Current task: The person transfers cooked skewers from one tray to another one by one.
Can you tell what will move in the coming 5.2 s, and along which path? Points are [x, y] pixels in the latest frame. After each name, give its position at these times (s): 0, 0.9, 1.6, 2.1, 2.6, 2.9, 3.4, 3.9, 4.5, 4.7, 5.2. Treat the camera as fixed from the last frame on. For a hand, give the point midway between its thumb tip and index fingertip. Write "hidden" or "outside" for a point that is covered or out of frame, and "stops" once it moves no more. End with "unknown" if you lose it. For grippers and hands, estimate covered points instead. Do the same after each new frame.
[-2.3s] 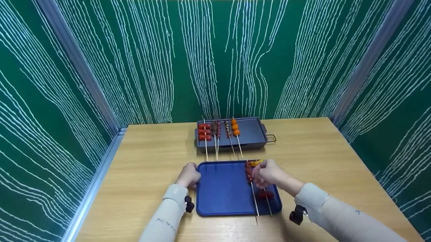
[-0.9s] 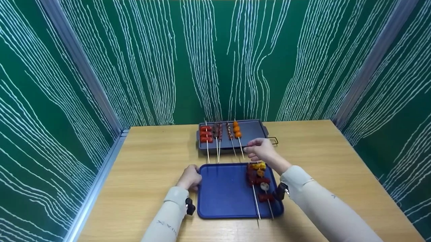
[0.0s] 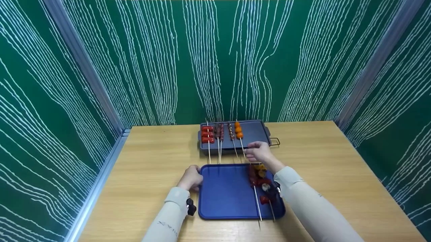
skewer with three orange balls: [240, 135] [240, 135] [240, 135] [239, 135] [239, 135] [240, 133] [242, 130] [244, 128] [246, 127] [249, 127] [251, 130]

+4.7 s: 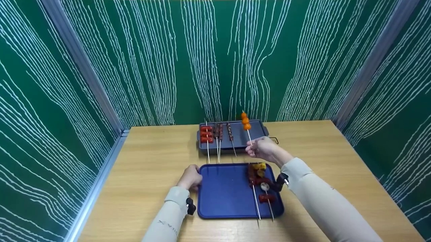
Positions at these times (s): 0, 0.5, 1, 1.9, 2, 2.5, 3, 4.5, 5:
skewer with three orange balls: [247, 126] [249, 129] [249, 132] [250, 135] [249, 136] [247, 139] [249, 146] [247, 175] [246, 179]
right hand: [257, 145] [260, 149] [259, 152] [260, 157] [260, 158] [259, 163] [261, 171] [258, 200] [255, 204]

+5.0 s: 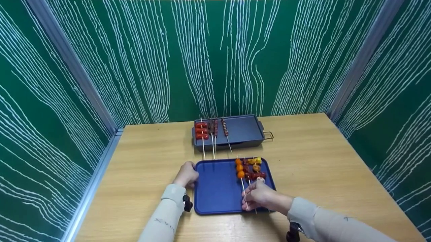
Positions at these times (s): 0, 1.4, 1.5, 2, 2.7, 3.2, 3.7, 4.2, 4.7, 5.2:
right hand: [251, 198] [253, 198] [253, 198] [253, 200] [251, 180] [247, 162] [245, 149] [245, 142] [243, 142] [242, 142]

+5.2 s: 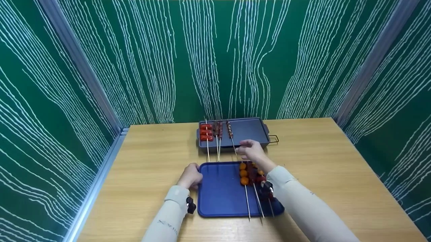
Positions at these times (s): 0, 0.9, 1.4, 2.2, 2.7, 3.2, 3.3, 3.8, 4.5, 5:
thin skewer with small meat and vegetable pieces: [231, 135] [231, 135] [231, 135] [231, 134] [232, 132] [232, 129] [233, 128] [235, 126] [242, 125] [244, 127]

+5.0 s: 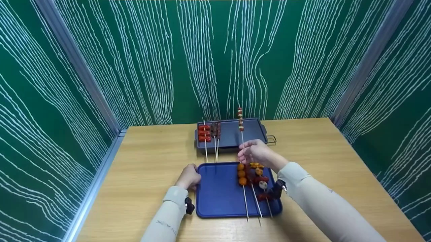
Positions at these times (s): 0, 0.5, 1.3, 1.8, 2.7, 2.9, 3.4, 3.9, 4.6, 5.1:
thin skewer with small meat and vegetable pieces: [241, 127] [242, 131] [239, 138] [240, 147] [237, 170] [237, 173] [236, 180] stops
right hand: [250, 150] [252, 155] [250, 163] [251, 174] [249, 195] [248, 198] [246, 204] stops

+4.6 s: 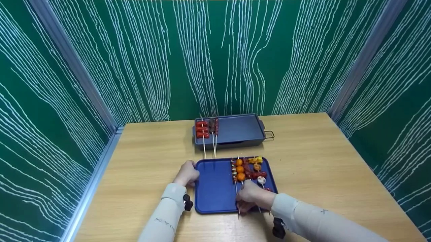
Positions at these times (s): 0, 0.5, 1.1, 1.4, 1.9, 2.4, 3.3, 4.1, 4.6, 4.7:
left hand: [204, 171] [204, 171] [204, 170] [204, 171] [205, 171] [205, 171] [202, 154] [208, 141] [209, 147] [210, 147]
right hand: [246, 200] [247, 200] [250, 184] [255, 177] [264, 167] [277, 166] [281, 176] stops

